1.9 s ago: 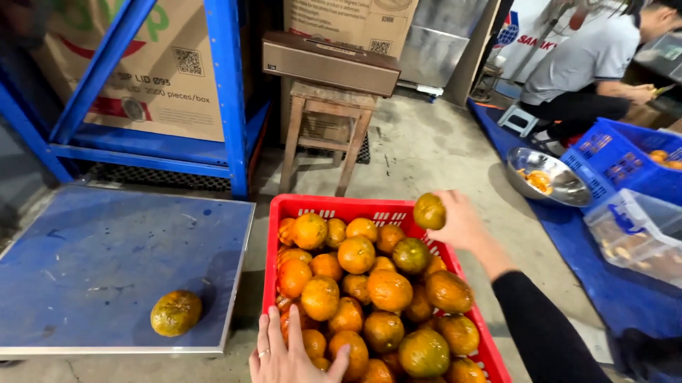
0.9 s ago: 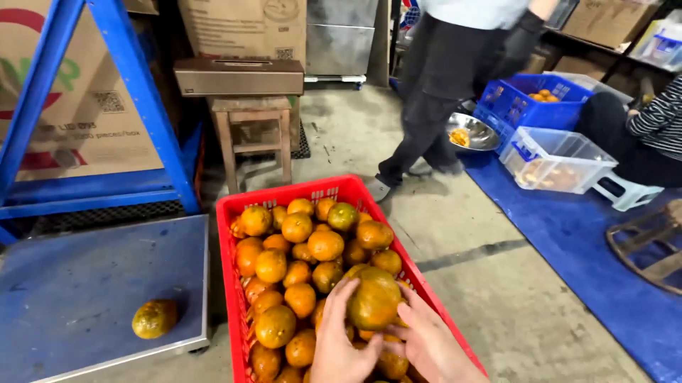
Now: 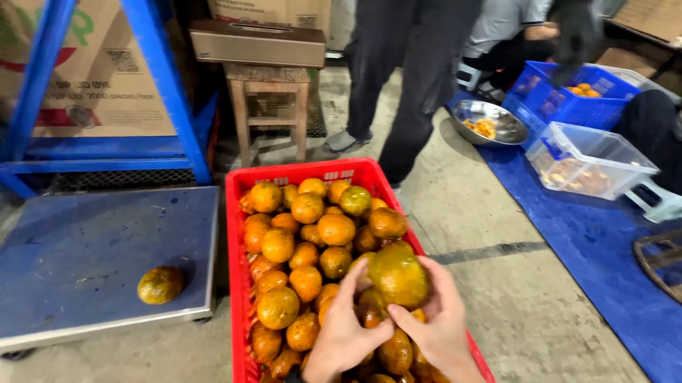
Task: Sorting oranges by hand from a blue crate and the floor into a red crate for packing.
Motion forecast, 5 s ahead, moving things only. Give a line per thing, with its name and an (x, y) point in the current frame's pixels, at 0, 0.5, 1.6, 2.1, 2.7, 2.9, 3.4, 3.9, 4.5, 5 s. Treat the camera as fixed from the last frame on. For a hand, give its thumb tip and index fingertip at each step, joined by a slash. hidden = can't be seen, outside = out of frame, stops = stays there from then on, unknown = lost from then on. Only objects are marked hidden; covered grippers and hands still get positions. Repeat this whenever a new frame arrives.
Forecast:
large green-orange orange: (397, 277) (369, 284) (361, 283) (390, 213) (371, 302) stops
small olive-green orange: hidden hidden hidden hidden (334, 195) (327, 187) (356, 171) (356, 180) stops
bright orange: (257, 234) (257, 234) (257, 234) (257, 234) (257, 234) (257, 234) (257, 234) (244, 233) (334, 235) (326, 271)
left hand: (394, 318)/(368, 260) (354, 282)/(368, 261) (347, 282)/(358, 259) (223, 275)/(215, 260) (195, 272)/(182, 250) (258, 265)/(237, 247) (248, 271)/(229, 248) (244, 277)/(227, 249) stops
right hand: (390, 306)/(419, 259) (369, 321)/(390, 266) (363, 316)/(376, 257) (391, 219)/(416, 197) (328, 216)/(321, 185) (320, 202)/(321, 167) (348, 174)/(362, 151) (244, 248)/(243, 229) (332, 255)/(322, 220) (243, 249)/(252, 239)

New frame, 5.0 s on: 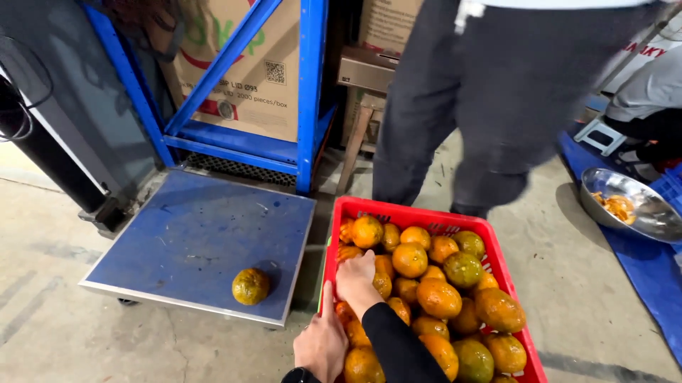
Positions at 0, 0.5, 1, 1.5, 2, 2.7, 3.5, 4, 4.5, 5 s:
mottled yellow-green orange: hidden hidden hidden (447, 255) (472, 303) (491, 314) (451, 315) (358, 257) stops
right hand: (338, 285)/(346, 275) (334, 292)/(343, 279) (341, 295)/(349, 268) (456, 275)/(454, 246) (510, 314)/(474, 290) (499, 345)/(520, 304) (443, 342)/(468, 298) (392, 308)/(399, 280) outside/(521, 381) outside

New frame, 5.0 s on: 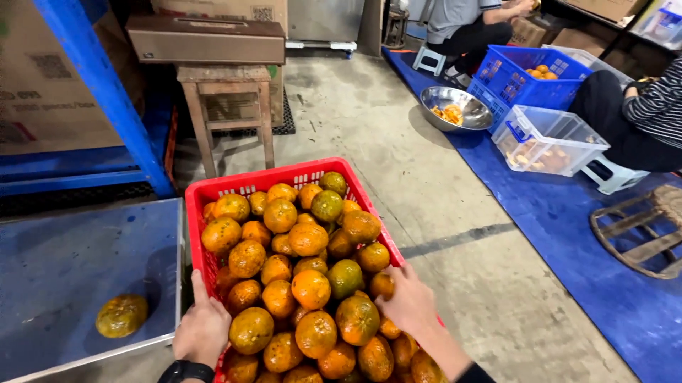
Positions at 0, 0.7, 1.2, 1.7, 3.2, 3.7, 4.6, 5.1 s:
brownish oval orange: (361, 226) (361, 226) (361, 226) (350, 223) hidden (369, 305) stops
large speckled yellow-brown orange: hidden hidden hidden hidden (358, 283) (338, 314) (336, 319) (330, 320)
left hand: (214, 301)/(191, 270) (316, 332)/(294, 307) (322, 348)/(304, 310) (389, 368)/(392, 358) (349, 336)/(307, 287) (346, 351)/(304, 297) (343, 359)/(313, 293) (338, 350)/(311, 293)
right hand: (379, 297)/(387, 274) (371, 295)/(384, 275) (368, 329)/(367, 299) (350, 243)/(358, 208) (377, 270)/(348, 263) (353, 293)/(321, 308) (341, 313)/(323, 300) (323, 326)/(328, 297)

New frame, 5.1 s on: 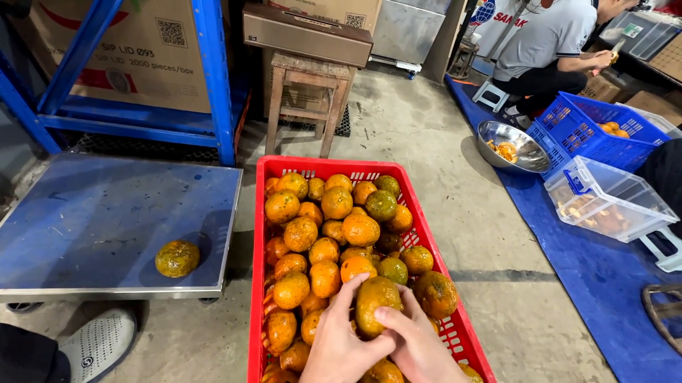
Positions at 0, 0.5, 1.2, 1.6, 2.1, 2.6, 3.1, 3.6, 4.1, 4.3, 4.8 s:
large speckled yellow-brown orange: (378, 306) (365, 290) (353, 266) (330, 220) stops
golden orange: (400, 219) (400, 219) (400, 219) (400, 219) (396, 219) (417, 303) (434, 292) stops
blotchy brown-green orange: hidden hidden hidden hidden hidden (399, 214) (385, 232) (400, 184) (322, 206) (309, 184) (316, 182)
left hand: (391, 331)/(369, 273) (374, 308)/(364, 276) (371, 299)/(377, 296) (327, 289)/(330, 280) (373, 322)/(357, 291) (362, 316)/(349, 292) (375, 317)/(386, 307) (376, 317)/(386, 303) (378, 325)/(385, 305) (379, 320)/(383, 307) (378, 319)/(383, 308)
right hand: (375, 308)/(380, 284) (381, 323)/(385, 269) (353, 294)/(367, 236) (335, 225)/(337, 197) (401, 231)/(401, 202) (418, 308)/(411, 277) (380, 247)/(387, 220) (389, 202)/(391, 175) (315, 229)/(312, 194) (308, 201)/(318, 165) (386, 230)/(388, 222)

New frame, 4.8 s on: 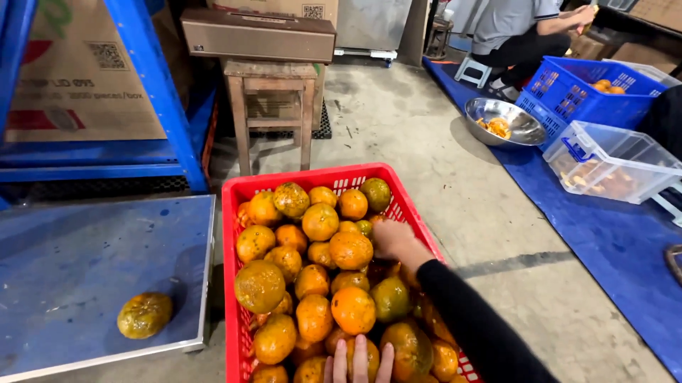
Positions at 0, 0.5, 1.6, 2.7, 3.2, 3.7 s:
bright orange: (353, 310) (353, 310) (353, 310) (353, 346) (369, 348) hidden
dark-spotted orange: hidden hidden (397, 242) (487, 360) (454, 368) hidden
left hand: (384, 355)/(388, 343) (386, 353)/(389, 340) (391, 349)/(392, 338) (319, 338)/(377, 335) (368, 357)/(357, 316) outside/(342, 350)
right hand: (381, 239)/(381, 229) (379, 240)/(388, 228) (387, 246)/(409, 225) (519, 349)/(460, 328) (481, 357)/(442, 333) outside/(394, 335)

